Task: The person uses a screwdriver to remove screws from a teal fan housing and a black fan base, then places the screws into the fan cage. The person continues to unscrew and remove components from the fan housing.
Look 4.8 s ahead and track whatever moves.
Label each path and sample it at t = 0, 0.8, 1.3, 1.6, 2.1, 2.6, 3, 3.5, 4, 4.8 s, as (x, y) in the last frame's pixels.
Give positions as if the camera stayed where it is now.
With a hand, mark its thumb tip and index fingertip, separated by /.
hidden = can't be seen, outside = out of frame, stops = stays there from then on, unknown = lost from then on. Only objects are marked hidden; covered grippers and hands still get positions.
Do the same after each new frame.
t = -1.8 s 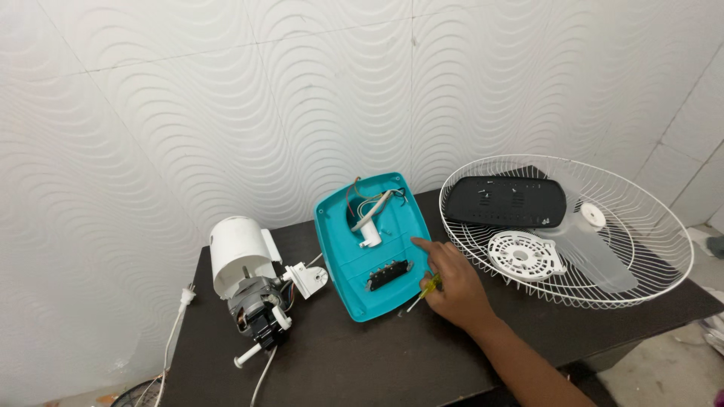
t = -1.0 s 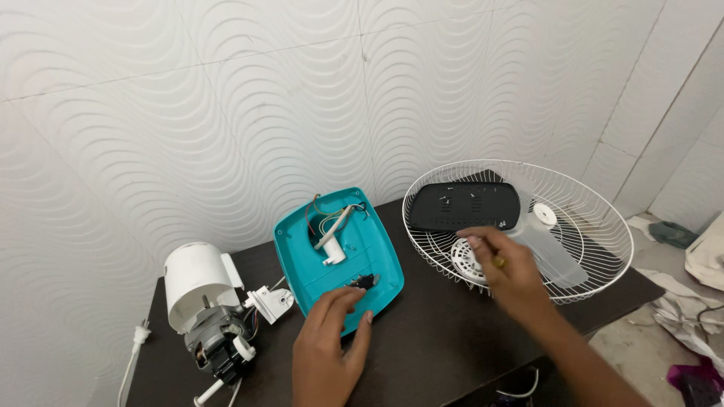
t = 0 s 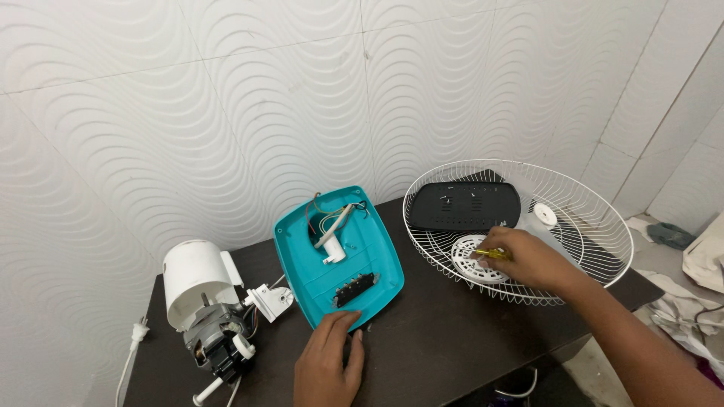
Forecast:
yellow-handled screwdriver: (493, 253) (526, 211) (522, 213) (541, 200) (417, 309) (408, 314) (405, 313) (379, 301) (375, 308) (369, 317)
small metal screw: (501, 224) (501, 224) (502, 225) (513, 190) (373, 319) (364, 328) (361, 320) (342, 300) (336, 308) (334, 304)
left hand: (358, 336)/(357, 312) (360, 337)/(358, 316) (361, 337)/(361, 313) (362, 338)/(361, 315) (362, 337)/(361, 321) (363, 333)/(361, 328) (351, 326)/(345, 309) (335, 316)/(325, 303) stops
right hand: (478, 264)/(477, 256) (512, 222)/(513, 217) (506, 222)/(512, 219) (516, 196)/(519, 193) (384, 321)/(383, 313) (373, 329)/(374, 323) (369, 324)/(369, 318) (349, 305)/(350, 298) (343, 311)/(342, 304) (342, 309)/(339, 301)

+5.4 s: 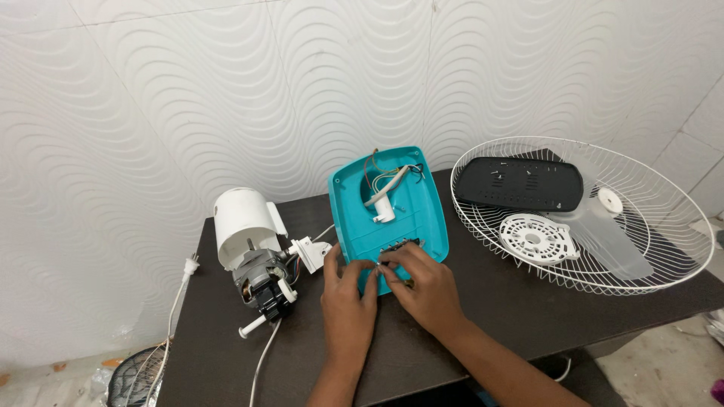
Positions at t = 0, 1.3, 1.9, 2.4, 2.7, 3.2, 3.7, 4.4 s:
yellow-handled screwdriver: (408, 283) (404, 285) (422, 271) (434, 280) (427, 283) (422, 281) (411, 276) (409, 275)
right hand: (383, 270)/(383, 262) (383, 272)/(384, 256) (423, 285)/(418, 266) (428, 285)/(422, 272) (421, 289)/(418, 272) (416, 284)/(414, 271) (411, 287)/(423, 280) (411, 290)/(421, 276)

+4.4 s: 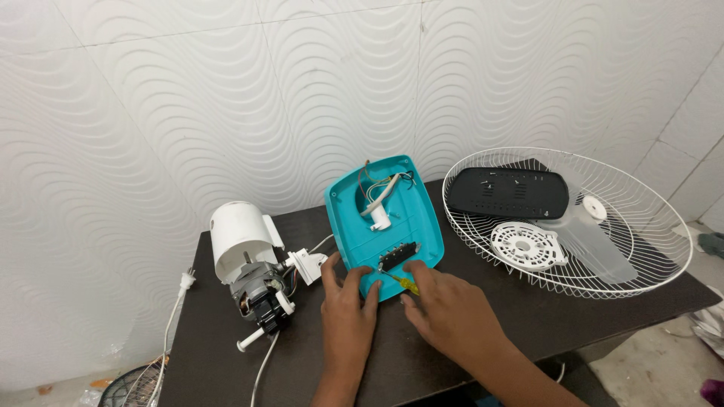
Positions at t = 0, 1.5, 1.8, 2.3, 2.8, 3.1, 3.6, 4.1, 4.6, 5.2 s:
yellow-handled screwdriver: (405, 283) (402, 282) (409, 280) (404, 283) (409, 279) (413, 239) (412, 252) (414, 253) (410, 258) (410, 259)
teal fan base housing: (385, 227) (386, 223) (385, 222) (381, 218) (381, 206) (382, 210) (380, 208) stops
small metal screw: (380, 269) (383, 267) (383, 268) (377, 248) stops
left hand: (377, 285)/(367, 271) (389, 280)/(408, 286) (392, 274)/(411, 277) (388, 270)/(406, 277) (398, 265)/(408, 279) (346, 233)/(338, 234) (362, 250)/(354, 235) (366, 250)/(364, 236) stops
right hand: (407, 298)/(417, 284) (407, 302)/(409, 279) (415, 298)/(419, 272) (412, 307)/(418, 287) (414, 290)/(413, 272) (435, 239)/(427, 233) (424, 262)/(422, 248) (421, 264)/(421, 249) (415, 268)/(414, 254) (415, 269)/(414, 255)

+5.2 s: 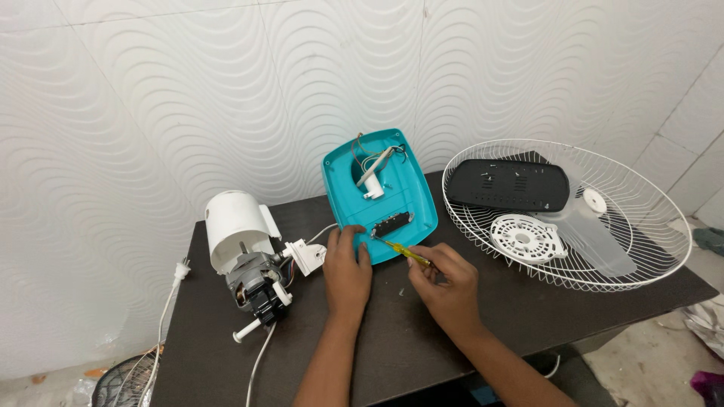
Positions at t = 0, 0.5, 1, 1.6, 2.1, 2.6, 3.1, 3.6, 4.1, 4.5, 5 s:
yellow-handled screwdriver: (405, 251) (395, 240) (395, 240) (390, 244) (394, 244) (395, 254) (392, 251) (398, 249) (392, 248) (392, 247) (406, 250)
small metal screw: (373, 235) (374, 234) (371, 236) (371, 236) (377, 244) stops
right hand: (410, 261)/(409, 247) (394, 247)/(397, 231) (390, 249)/(404, 239) (389, 248)/(401, 245) (392, 251)/(406, 247) (391, 260)/(403, 253) (387, 256)/(401, 247) (397, 255)/(408, 242) (390, 258)/(401, 256) (389, 253)/(399, 258) (390, 249)/(403, 260)

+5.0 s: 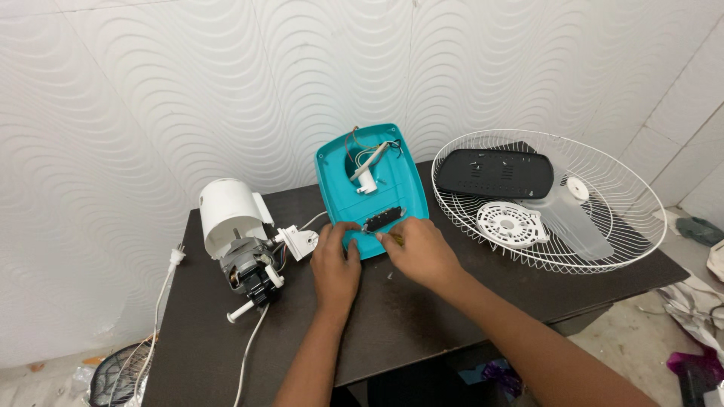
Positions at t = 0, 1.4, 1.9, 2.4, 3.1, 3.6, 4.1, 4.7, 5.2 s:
yellow-handled screwdriver: (394, 237) (392, 236) (396, 240) (554, 183) (531, 213) (571, 181) (551, 175) (481, 157) (472, 197)
small metal screw: (531, 192) (531, 192) (531, 192) (531, 192) (531, 192) (531, 192) (534, 184) (453, 145) (435, 198)
left hand: (353, 243)/(355, 227) (355, 243)/(358, 226) (352, 245)/(353, 227) (345, 257)/(348, 237) (487, 234)/(486, 221) (478, 244)/(479, 225) (477, 244)/(477, 227) (519, 290)/(524, 290) (463, 283)/(457, 269)
right hand: (378, 236)/(391, 247) (376, 235)/(385, 240) (393, 244)/(400, 248) (525, 192)/(527, 194) (517, 223)/(521, 216) (550, 185)/(551, 183) (534, 183)/(544, 181) (455, 144)/(455, 148) (442, 195)/(442, 194)

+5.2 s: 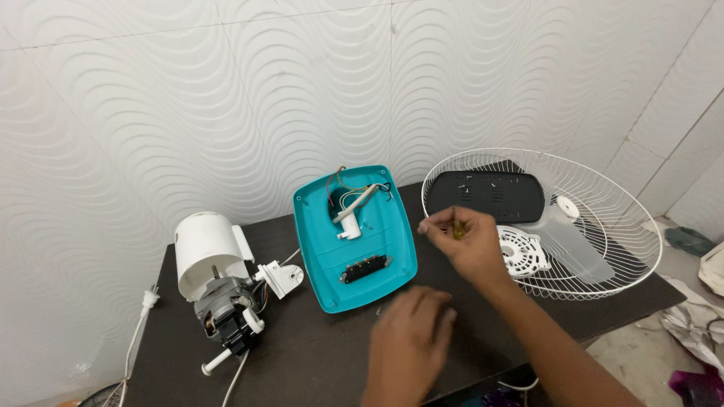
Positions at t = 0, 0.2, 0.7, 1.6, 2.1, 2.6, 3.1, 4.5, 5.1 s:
yellow-handled screwdriver: (457, 227) (437, 263) (431, 273) (431, 271) (419, 267) (418, 268) (409, 275) (407, 275) (424, 273)
small metal screw: (420, 228) (402, 263) (400, 268) (397, 268) (389, 260) stops
left hand: (450, 320)/(444, 304) (393, 268)/(391, 252) (389, 269)/(389, 257) (386, 270)/(380, 255) stops
right hand: (427, 226)/(427, 224) (405, 266)/(407, 261) (402, 274)/(401, 265) (400, 274)/(400, 267) (393, 267)/(392, 260) (391, 267)/(392, 259) (391, 268)/(393, 259) (389, 266)/(394, 256) (421, 284)/(422, 266)

